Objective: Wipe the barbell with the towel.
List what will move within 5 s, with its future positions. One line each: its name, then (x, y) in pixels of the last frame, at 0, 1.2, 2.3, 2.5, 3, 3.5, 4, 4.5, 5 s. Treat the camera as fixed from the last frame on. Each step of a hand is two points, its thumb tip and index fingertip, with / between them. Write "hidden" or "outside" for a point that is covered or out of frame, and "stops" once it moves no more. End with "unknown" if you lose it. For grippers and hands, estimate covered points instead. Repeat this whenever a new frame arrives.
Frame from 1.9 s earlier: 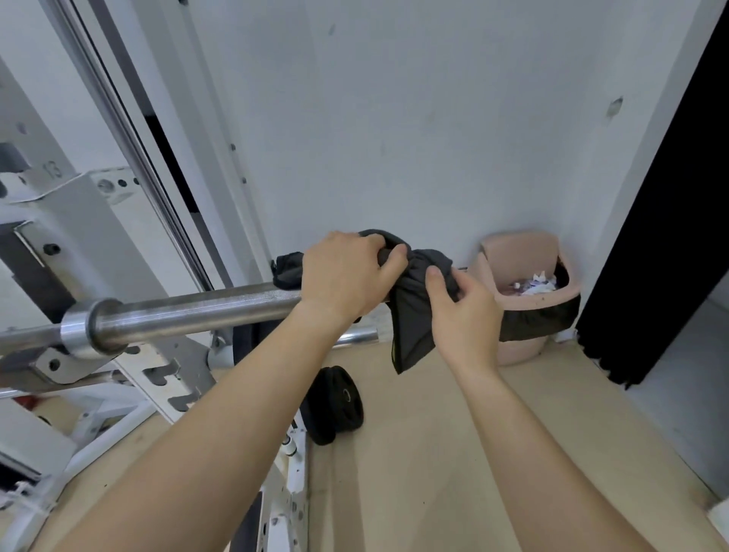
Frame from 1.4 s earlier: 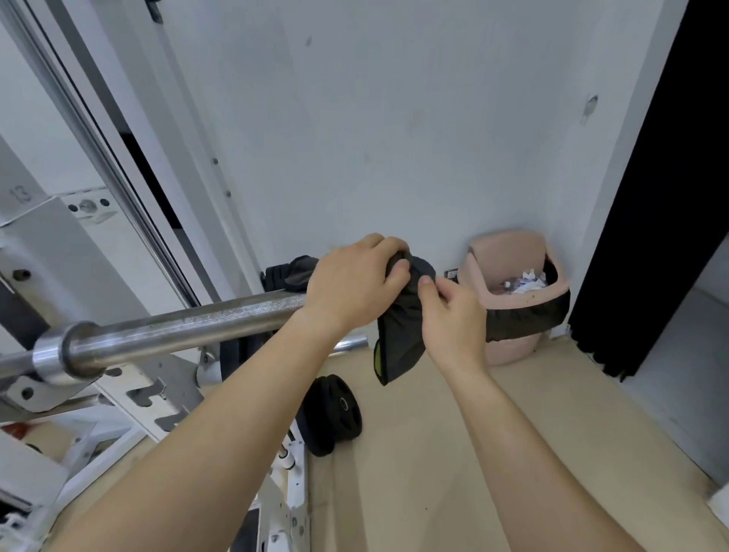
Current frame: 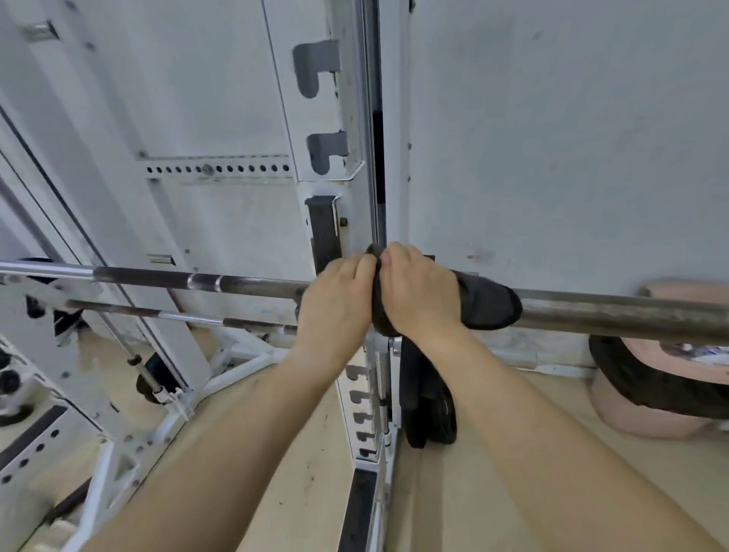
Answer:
dark grey and green towel: (393, 296) (499, 324) outside outside outside outside outside outside outside
left hand: (362, 287)/(366, 272) (471, 319)/(481, 290) outside outside outside outside outside outside outside
right hand: (388, 259)/(393, 269) (517, 311)/(516, 288) outside outside outside outside outside outside outside

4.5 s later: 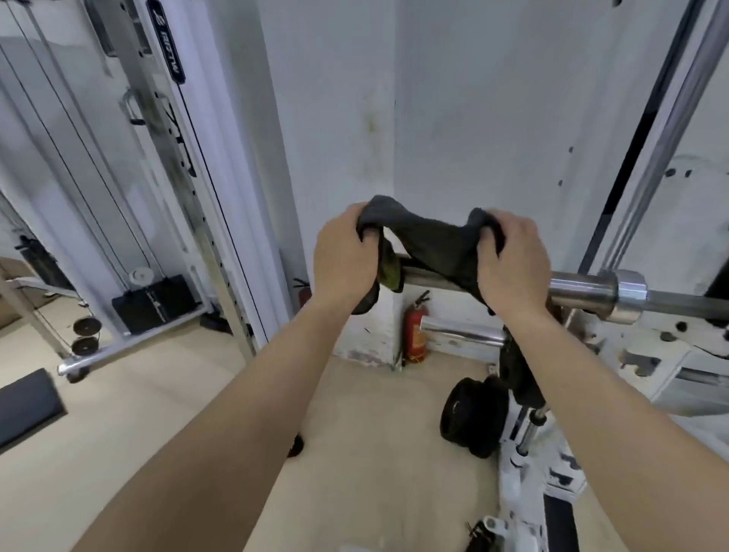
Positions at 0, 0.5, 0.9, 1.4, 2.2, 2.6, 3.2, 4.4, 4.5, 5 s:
dark grey and green towel: (431, 245) (371, 267) (469, 283) (385, 266) (389, 270) (417, 260) (384, 263) (407, 264) (461, 269) (598, 286)
left hand: (369, 225)/(381, 213) (352, 245)/(355, 250) (442, 256)/(429, 262) (370, 232)/(356, 251) (378, 237)/(364, 249) (371, 239)/(361, 251) (366, 238)/(354, 251) (387, 237)/(375, 246) (429, 237)/(415, 251) (586, 260)/(568, 267)
right hand: (485, 227)/(481, 215) (386, 254)/(399, 246) (500, 254)/(503, 264) (402, 252)/(415, 253) (408, 246)/(418, 256) (452, 245)/(467, 268) (400, 246)/(412, 258) (426, 251)/(444, 262) (488, 253)/(505, 269) (636, 260)/(640, 254)

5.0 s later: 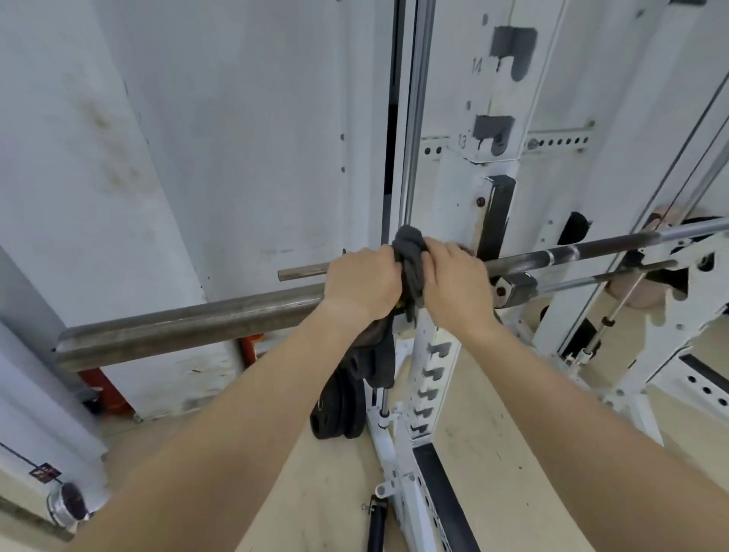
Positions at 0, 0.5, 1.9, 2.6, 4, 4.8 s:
dark grey and green towel: (408, 279) (405, 279) (386, 291) (386, 288) (393, 293) (396, 293)
left hand: (392, 258)/(379, 267) (381, 264)/(373, 272) (368, 257)/(364, 275) (367, 256)/(365, 267) (380, 249)/(370, 270) (382, 253)/(372, 273)
right hand: (429, 248)/(429, 240) (408, 246)/(410, 259) (417, 265)/(417, 264) (405, 249)/(411, 259) (406, 244)/(415, 259) (407, 246)/(412, 265)

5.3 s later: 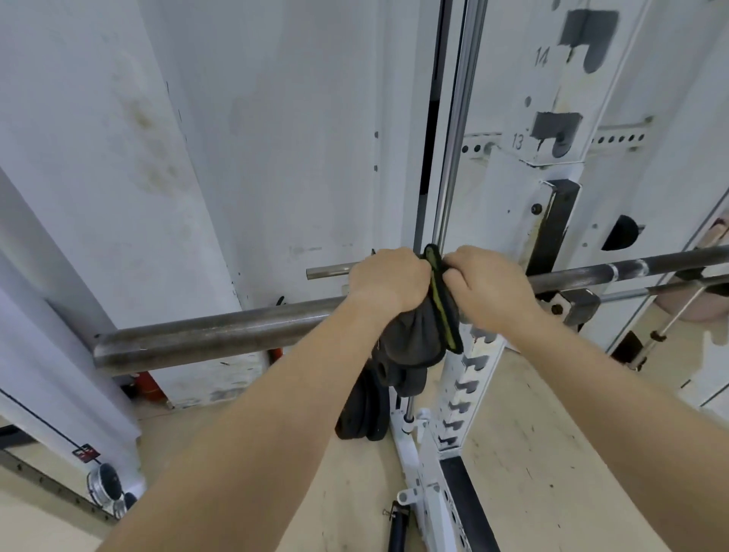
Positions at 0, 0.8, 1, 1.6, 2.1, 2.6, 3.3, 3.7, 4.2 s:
dark grey and green towel: (431, 313) (310, 318) (203, 338) (112, 376) (121, 382) (123, 374) (123, 370) (121, 372) (115, 379)
left hand: (419, 259)/(409, 281) (274, 278)/(253, 305) (157, 296)/(139, 327) (46, 382)/(29, 380) (81, 383)/(85, 359) (105, 356)/(102, 339) (112, 347)/(114, 354) (95, 369)/(106, 345) (101, 364)/(104, 347)
right hand: (449, 264)/(453, 282) (335, 291)/(350, 305) (213, 309)/(238, 322) (75, 333)/(101, 287) (99, 322)/(118, 316) (108, 328)/(129, 322) (101, 324)/(141, 321) (105, 323)/(142, 326) (79, 331)/(136, 323)

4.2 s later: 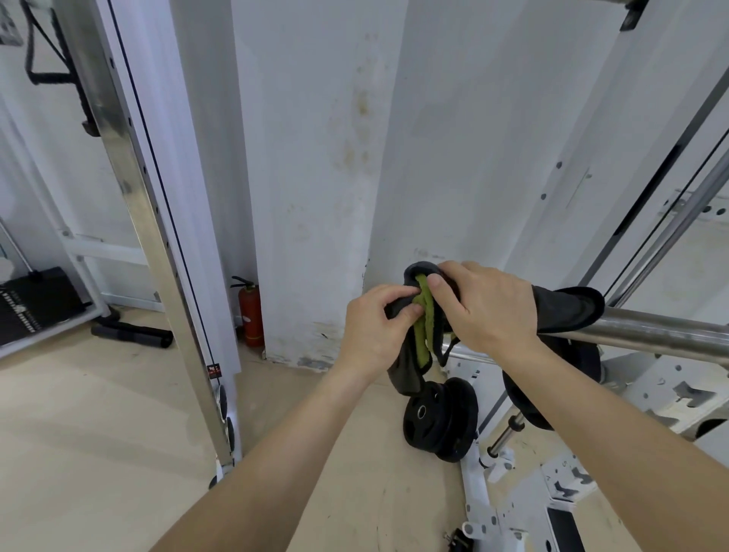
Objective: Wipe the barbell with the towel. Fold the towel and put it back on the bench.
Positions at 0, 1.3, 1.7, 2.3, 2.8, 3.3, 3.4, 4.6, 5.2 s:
dark grey and green towel: (426, 319) (425, 316) (427, 313) (429, 312) (434, 328) (463, 350) (491, 390) outside outside
left hand: (417, 303)/(420, 290) (418, 305)/(424, 299) (415, 287)/(426, 283) (411, 300)/(422, 298) (405, 325)/(416, 329) (452, 365)/(440, 341) (488, 379)/(470, 333) outside outside
right hand: (435, 271)/(440, 278) (444, 273)/(447, 273) (444, 275)/(448, 274) (446, 276)/(449, 277) (445, 267)/(442, 273) (529, 243)/(518, 288) (585, 251)/(561, 305) outside outside

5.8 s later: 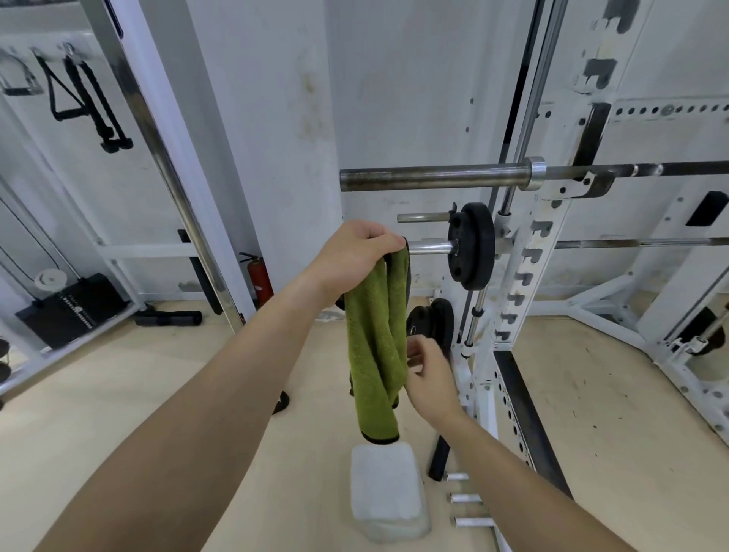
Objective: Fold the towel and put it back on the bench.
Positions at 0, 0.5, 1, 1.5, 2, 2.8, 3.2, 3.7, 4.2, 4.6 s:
dark grey and green towel: (377, 336) (345, 342) (361, 381) (348, 391) (345, 381) (374, 348) (370, 367) (346, 361) (365, 414) (365, 378)
left hand: (404, 239)/(397, 259) (355, 253)/(358, 266) (323, 328)/(333, 320) (349, 329)/(348, 316) (338, 335)/(347, 311) (342, 402)/(339, 393) (285, 352)/(291, 355) (293, 312)/(294, 322) (353, 348)/(369, 342) (344, 367)/(327, 331)
right hand: (391, 356)/(395, 353) (401, 359)/(393, 356) (393, 320)/(386, 320) (358, 336)/(358, 317) (346, 332)/(353, 290) (390, 274)/(382, 255) (435, 310)/(425, 299) (422, 332)/(416, 334) (361, 335)/(359, 340) (370, 349)/(362, 340)

